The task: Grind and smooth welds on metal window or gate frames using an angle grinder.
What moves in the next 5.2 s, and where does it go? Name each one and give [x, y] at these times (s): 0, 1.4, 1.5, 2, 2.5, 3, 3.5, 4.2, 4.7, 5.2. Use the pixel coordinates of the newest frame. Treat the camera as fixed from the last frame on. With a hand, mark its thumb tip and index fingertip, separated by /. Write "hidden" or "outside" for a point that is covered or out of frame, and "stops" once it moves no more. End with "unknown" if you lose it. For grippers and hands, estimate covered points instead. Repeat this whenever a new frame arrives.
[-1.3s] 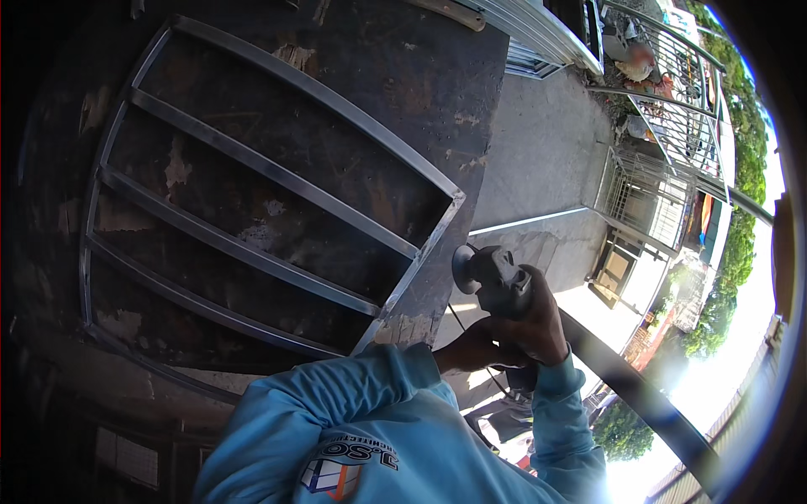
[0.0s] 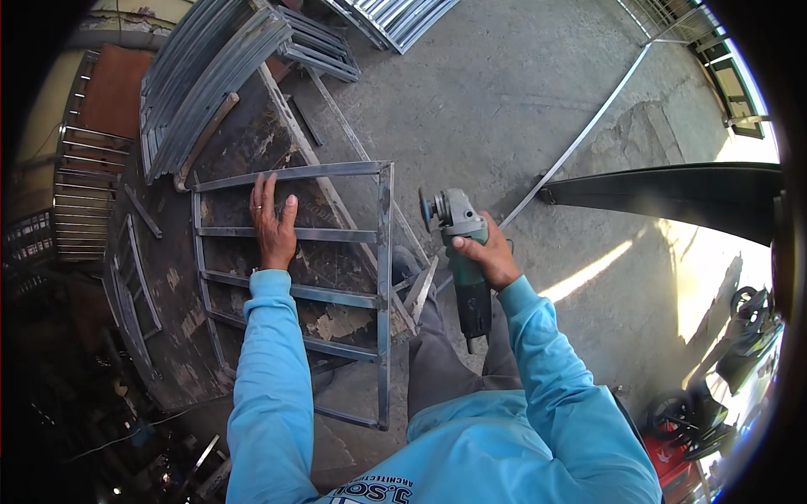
green and grey angle grinder: [465, 252] [438, 209] [435, 208] [436, 213] [466, 211] [468, 151] [510, 198] [501, 195] [510, 305] [537, 318]
welded metal frame with three crossbars: [295, 290] [290, 300] [289, 298] [289, 301] [300, 298] [308, 293] [301, 290] [307, 319] [300, 333] [297, 328]
left hand: [292, 196]/[274, 173] [293, 193]/[270, 171] [291, 192]/[267, 171] [294, 194]/[268, 172] [301, 195]/[274, 172] [312, 192]/[286, 166] [315, 189]/[289, 163] [308, 193]/[291, 171] [373, 407]/[374, 396] [401, 400]/[387, 389]
right hand: [454, 241]/[461, 222] [420, 219]/[439, 181] [417, 222]/[436, 182] [418, 225]/[437, 186] [458, 213]/[455, 182] [467, 159]/[441, 133] [503, 201]/[496, 182] [498, 200]/[496, 172] [525, 313]/[499, 269] [556, 322]/[516, 277]

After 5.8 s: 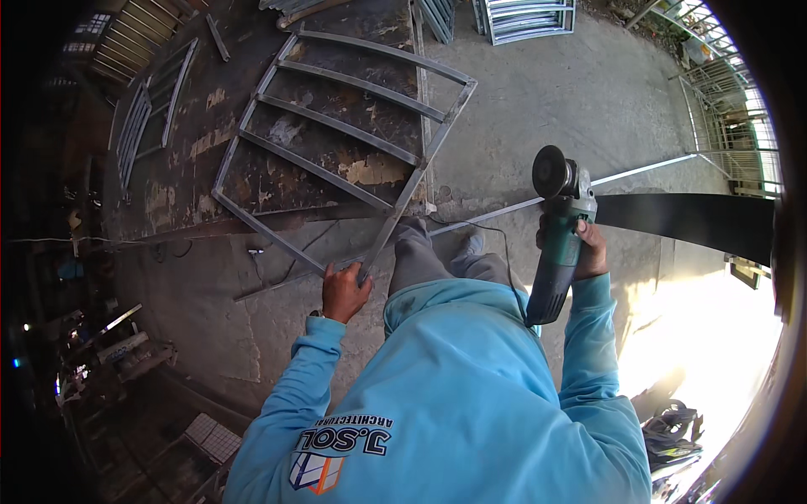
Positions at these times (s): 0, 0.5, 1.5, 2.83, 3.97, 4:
green and grey angle grinder: [560, 233] [562, 234] [553, 219] [425, 113] [399, 124] [398, 126]
welded metal frame with three crossbars: [328, 164] [333, 140] [335, 132] [311, 184] [308, 148] [307, 148]
left hand: [371, 277]/[360, 264] [358, 219]/[356, 220] [375, 278]/[375, 265] [301, 237]/[288, 234] [294, 210]/[289, 209] [294, 211]/[289, 211]
right hand: [583, 223]/[552, 202] [587, 222]/[554, 205] [572, 207]/[542, 193] [424, 126]/[417, 117] [394, 133]/[391, 139] [392, 135]/[389, 141]

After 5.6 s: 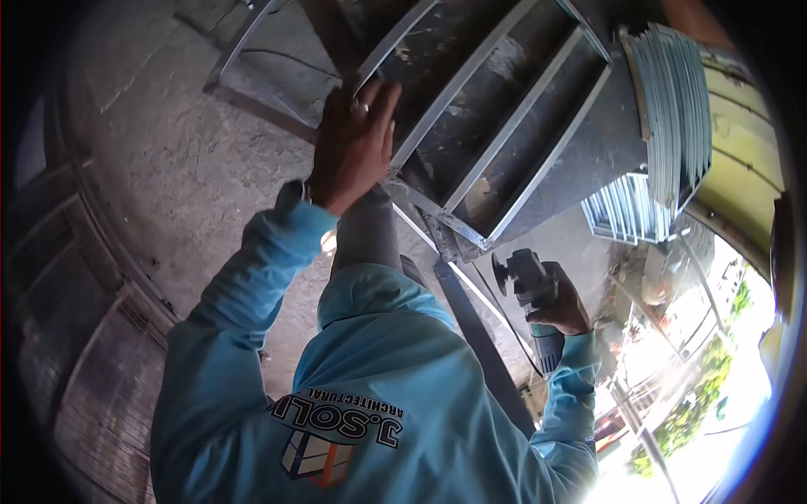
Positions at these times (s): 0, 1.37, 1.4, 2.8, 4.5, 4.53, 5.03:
green and grey angle grinder: [538, 300] [527, 277] [529, 269] [532, 222] [473, 352] [473, 351] [498, 324]
welded metal frame with three crossbars: [448, 94] [474, 83] [469, 82] [434, 84] [470, 64] stops
left hand: [387, 129]/[395, 95] [369, 142]/[377, 110] [362, 145]/[368, 116] [359, 175]/[355, 173] [372, 259]/[381, 237] [365, 258]/[373, 236] [346, 221]/[346, 200]
right hand: [523, 317]/[534, 270] [525, 286]/[513, 251] [525, 279]/[513, 244] [520, 236]/[511, 225] [487, 370]/[478, 336] [489, 366]/[479, 332] [516, 338]/[498, 308]

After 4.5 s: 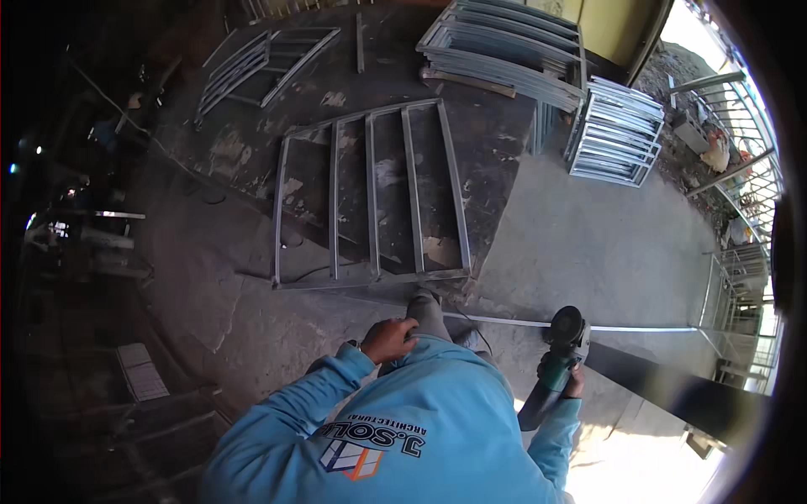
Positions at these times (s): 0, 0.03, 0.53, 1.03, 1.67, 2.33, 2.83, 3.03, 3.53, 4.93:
green and grey angle grinder: [557, 363] [557, 362] [563, 324] [537, 330] [540, 362] [542, 374] [560, 355] [559, 348] [512, 345] [561, 332]
welded metal frame with three crossbars: [371, 192] [371, 192] [371, 192] [371, 192] [372, 193] [374, 189] [391, 202] [410, 214] [413, 216] [416, 219]
left hand: [418, 338]/[418, 322] [414, 341]/[413, 325] [392, 326]/[388, 315] [375, 311]/[373, 302] [404, 290]/[404, 273] [393, 285]/[395, 265] [388, 284]/[397, 264] [391, 279]/[417, 268] [396, 265]/[427, 271] [400, 273]/[433, 273]
right hand: [580, 367]/[556, 347] [578, 362]/[555, 344] [581, 319]/[558, 314] [554, 322]/[535, 314] [556, 357]/[540, 342] [557, 373]/[543, 355] [566, 362]/[576, 322] [552, 355]/[579, 319] [495, 360]/[548, 329] [531, 357]/[593, 320]

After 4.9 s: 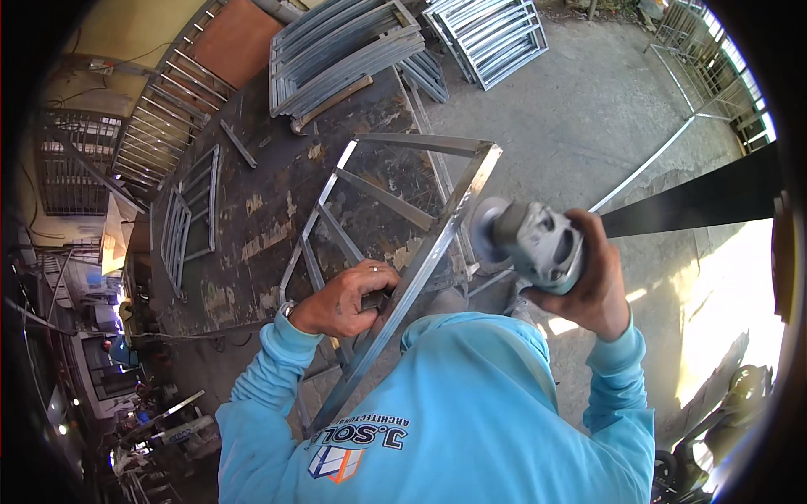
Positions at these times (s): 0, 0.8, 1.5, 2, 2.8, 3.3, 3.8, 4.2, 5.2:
green and grey angle grinder: [540, 252] [575, 242] [557, 248] [551, 254] [544, 252] [516, 215] [424, 138] [417, 123] [424, 136]
welded metal frame with three crossbars: [358, 256] [236, 186] [250, 170] [257, 166] [272, 182] [263, 206] [249, 234] [252, 241] [252, 241]
left hand: [370, 311]/[396, 291] [180, 181]/[165, 155] [233, 162]/[237, 164] [250, 160]/[248, 161] [248, 167]/[264, 183] [192, 169]/[210, 190] [186, 200]/[203, 214] [188, 205]/[203, 219] [186, 209]/[203, 227]
right hand: [531, 294]/[561, 216] [577, 241]/[579, 201] [555, 247]/[565, 209] [550, 253]/[559, 215] [539, 257]/[547, 211] [504, 234]/[506, 165] [408, 173]/[410, 106] [410, 159]/[403, 89] [418, 171]/[408, 102]

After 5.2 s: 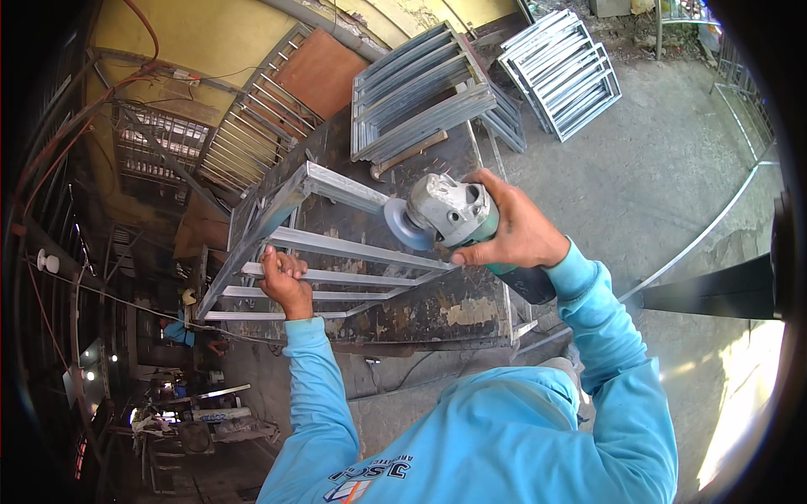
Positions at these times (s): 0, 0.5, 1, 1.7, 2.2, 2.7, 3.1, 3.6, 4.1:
green and grey angle grinder: [469, 224] [455, 219] [454, 212] [477, 227] [438, 187] [523, 237] [584, 284] [594, 291] [608, 301]
welded metal frame with three crossbars: [322, 275] [321, 275] [321, 275] [326, 257] [326, 245] [328, 253] [337, 283] [345, 291] [351, 238]
left hand: [264, 247]/[277, 264] [264, 248]/[274, 265] [263, 250]/[274, 267] [276, 219]/[283, 233] [287, 203]/[295, 215] [309, 218]/[318, 233] [318, 262]/[324, 277] [322, 273]/[332, 285] [368, 229]/[372, 239]
right hand: [458, 258]/[460, 187] [449, 257]/[445, 176] [445, 250]/[444, 172] [461, 255]/[479, 193] [428, 220]/[455, 155] [504, 245]/[525, 191] [584, 286]/[580, 253] [604, 289]/[590, 265] [626, 294]/[606, 273]

